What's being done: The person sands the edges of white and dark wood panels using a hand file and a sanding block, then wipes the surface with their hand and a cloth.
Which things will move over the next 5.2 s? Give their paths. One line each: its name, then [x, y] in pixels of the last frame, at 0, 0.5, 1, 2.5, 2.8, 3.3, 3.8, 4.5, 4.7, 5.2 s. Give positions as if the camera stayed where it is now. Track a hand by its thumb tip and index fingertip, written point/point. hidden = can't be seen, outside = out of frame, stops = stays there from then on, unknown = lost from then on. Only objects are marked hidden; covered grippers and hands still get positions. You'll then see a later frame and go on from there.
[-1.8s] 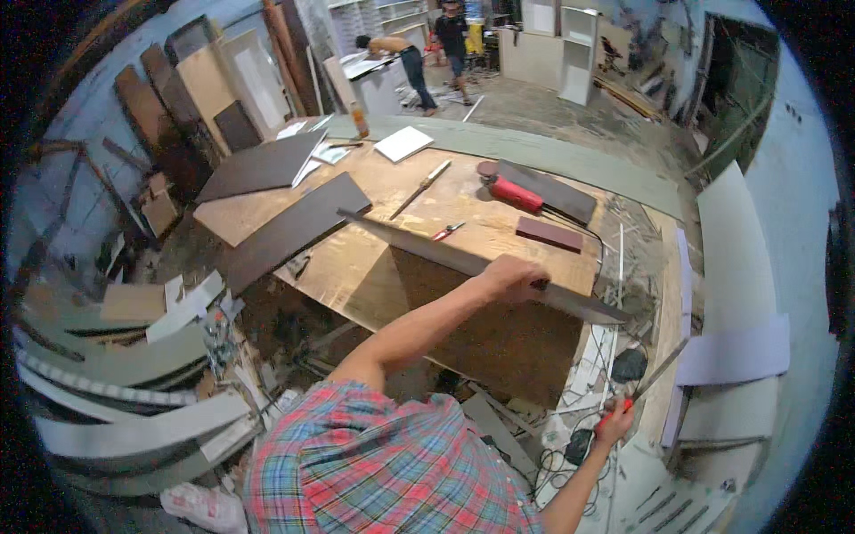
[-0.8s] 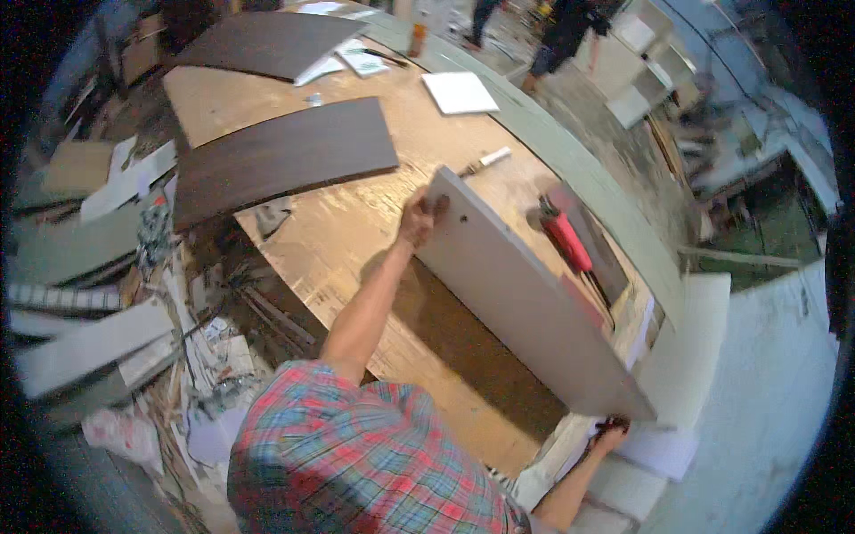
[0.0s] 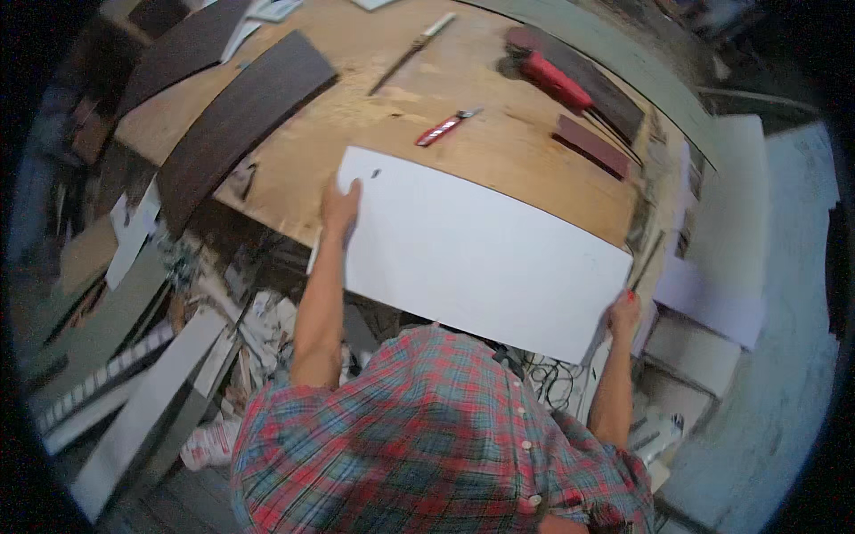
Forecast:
dark wood panel with one white face: [470, 256] [494, 245] stops
hand file with red handle: [643, 270] [635, 353] [562, 444] [485, 404] hidden hidden hidden hidden hidden [429, 393]
left hand: [358, 180]/[340, 175] [444, 212]/[427, 187] [596, 278]/[599, 246] [493, 269]/[507, 240] [520, 297]/[537, 275] [595, 306]/[610, 285] [452, 219]/[447, 193] [351, 249]/[350, 258] stops
right hand: [624, 289]/[625, 295] [611, 363]/[609, 363] [544, 446]/[538, 445] [475, 409]/[468, 410] [455, 426]/[447, 427] [506, 401]/[498, 405] [515, 415]/[508, 421] [476, 392]/[470, 394] [449, 396]/[444, 396] [421, 399]/[422, 395]

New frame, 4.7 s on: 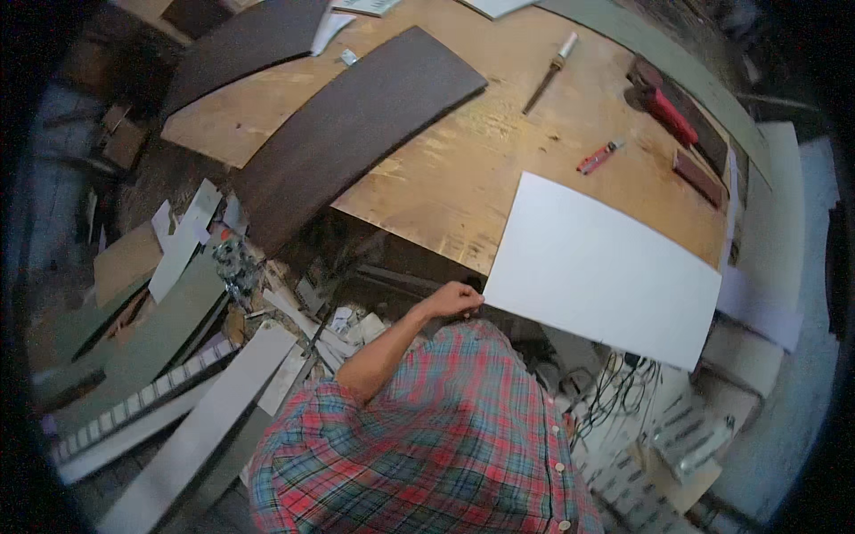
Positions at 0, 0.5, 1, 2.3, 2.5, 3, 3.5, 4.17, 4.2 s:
dark wood panel with one white face: [608, 267] [608, 267] [608, 267] [610, 277] [610, 277] [607, 281] [585, 279] stops
hand file with red handle: hidden [545, 415] [528, 422] [508, 362] [506, 364] [489, 356] [467, 385] [520, 301] [518, 311]
left hand: [483, 299]/[477, 306] [473, 294]/[476, 299] [474, 284]/[474, 283] [517, 236]/[526, 208] [518, 235]/[526, 208] [549, 210]/[550, 186] [561, 200]/[557, 178] [556, 195]/[561, 168] [555, 195]/[560, 167]
right hand: [563, 414]/[556, 415] [539, 422]/[537, 418] [509, 434]/[522, 427] [474, 397]/[492, 387] [475, 397]/[492, 387] [466, 401]/[474, 387] [461, 427]/[468, 409] [511, 364]/[518, 341] [508, 370]/[515, 347]

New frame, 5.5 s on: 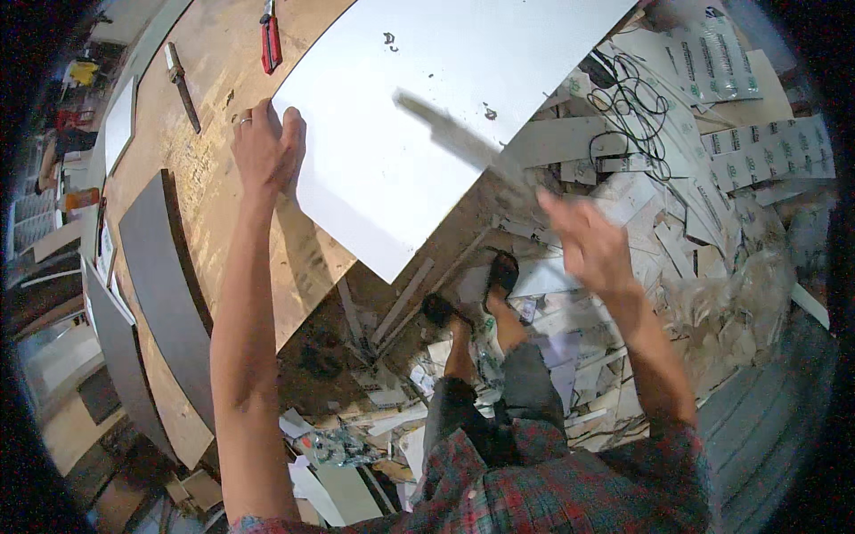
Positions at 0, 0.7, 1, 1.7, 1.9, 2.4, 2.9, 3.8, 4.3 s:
dark wood panel with one white face: [441, 87] [432, 100] [427, 102] [430, 100] [425, 105] [428, 96] [432, 95] [424, 105] [419, 106]
hand file with red handle: [488, 158] [522, 203] [505, 138] [510, 69] [529, 114] [571, 93] [427, 239] [431, 218] [450, 244]
left hand: [292, 111]/[264, 100] [342, 39]/[312, 38] [341, 44]/[310, 42] [342, 41]/[308, 37] [334, 49]/[303, 43] [341, 42]/[314, 48] [345, 67]/[324, 40] [348, 61]/[322, 32] [340, 52]/[317, 38]
right hand: [567, 224]/[542, 195] [589, 250]/[568, 228] [584, 193]/[561, 167] [593, 131]/[566, 102] [607, 174]/[584, 144] [608, 165]/[605, 130] [484, 303]/[479, 267] [467, 297]/[466, 263] [469, 318]/[474, 290]

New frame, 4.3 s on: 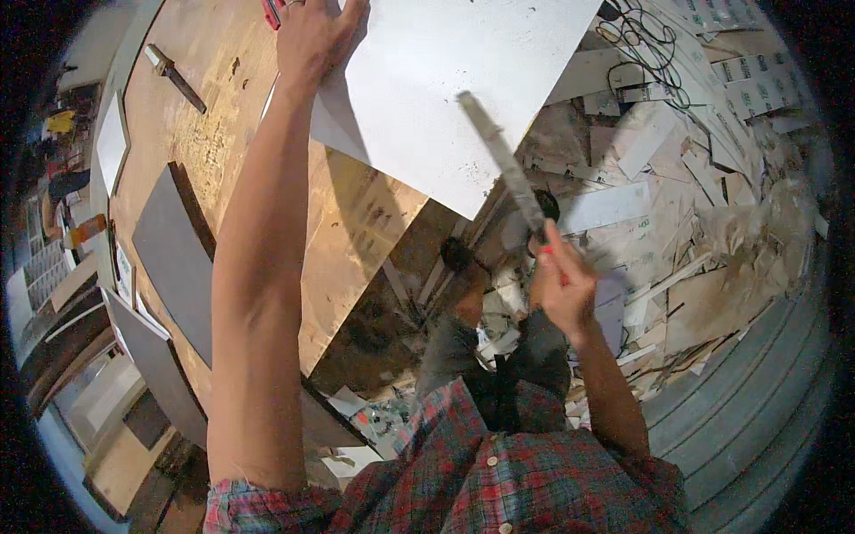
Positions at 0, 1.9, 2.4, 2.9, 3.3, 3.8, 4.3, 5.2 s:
dark wood panel with one white face: [454, 40] [433, 46] [458, 50] [485, 56] [470, 30] outside outside outside
hand file with red handle: [514, 176] hidden hidden [549, 113] [484, 180] [497, 209] [595, 32] [599, 29]
left hand: outside [280, 44]/[259, 49] unknown

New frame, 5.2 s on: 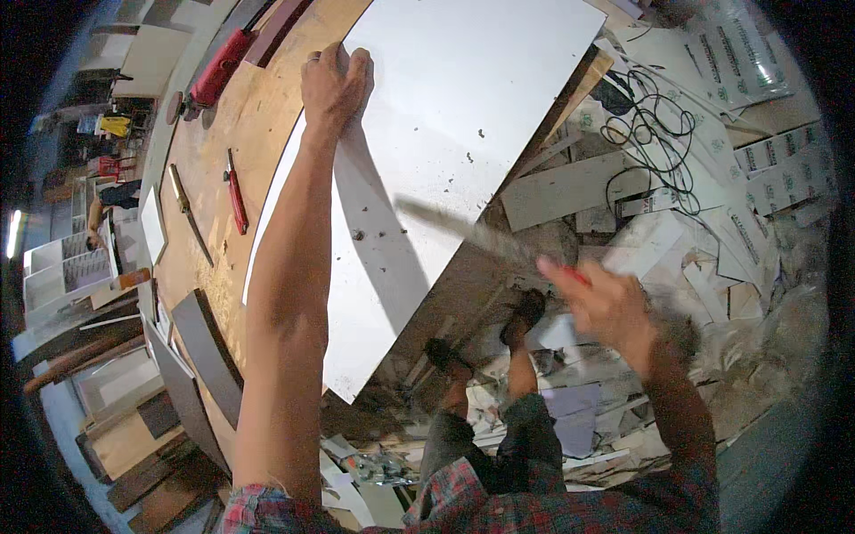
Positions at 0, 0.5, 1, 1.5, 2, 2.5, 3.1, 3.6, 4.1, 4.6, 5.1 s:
dark wood panel with one white face: [421, 154] [431, 151] [439, 149] [441, 131] [451, 125] [463, 113] [467, 97] [465, 98] [462, 100] [464, 95] [411, 131]
hand file with red handle: [492, 240] [517, 231] [522, 141] [510, 101] [556, 125] [547, 107] [584, 138] [587, 96] [567, 54] [584, 65] [663, 62]
left hand: [365, 54]/[341, 47] [368, 53]/[343, 43] [370, 54]/[343, 43] [368, 59]/[339, 48] outside outside [410, 1]/[376, 4] [404, 2]/[374, 4] [402, 3]/[370, 7] [402, 4]/[371, 7] [446, 25]/[414, 8]
right hand: [577, 281]/[544, 256] [598, 260]/[570, 236] [607, 198]/[579, 167] [607, 153]/[578, 125] [632, 177]/[611, 147] [638, 154]/[619, 130] [656, 151]/[633, 129] [671, 125]/[640, 96] [663, 91]/[628, 60] [667, 92]/[633, 65] [686, 90]/[681, 79]

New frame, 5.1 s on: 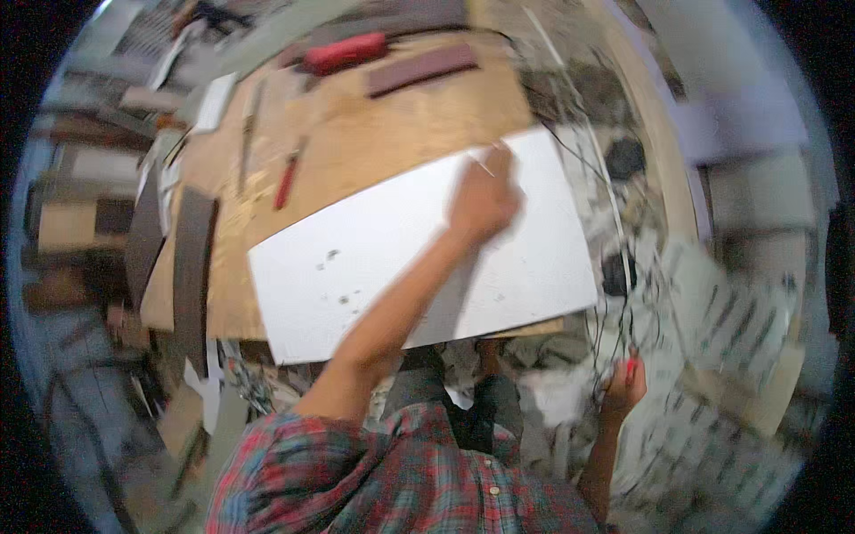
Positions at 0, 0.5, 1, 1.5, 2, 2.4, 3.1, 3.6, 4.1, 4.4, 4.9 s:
dark wood panel with one white face: [425, 254] [408, 244] [418, 259] [426, 278] [460, 281] stops
hand file with red handle: [631, 327] [618, 191] [618, 242] [607, 289] [567, 279] [573, 266] [580, 255] [577, 230] [542, 211] [554, 205] [589, 243]
left hand: [512, 196]/[507, 160] [385, 341]/[387, 357] [324, 331]/[333, 334] [412, 256]/[384, 237] [448, 200]/[446, 197] [441, 200]/[440, 194] [440, 206]/[440, 198] [440, 208]/[441, 198] [442, 206]/[442, 196] [447, 204]/[445, 194] [448, 199]/[443, 189]
right hand: [621, 357]/[630, 346] [623, 228]/[625, 227] [612, 286]/[620, 280] [634, 331]/[634, 308] [632, 277]/[606, 271] [627, 267]/[613, 260] [626, 243]/[636, 241] [631, 213]/[606, 214] [606, 199]/[580, 205] [619, 222]/[595, 218] [642, 277]/[631, 251]

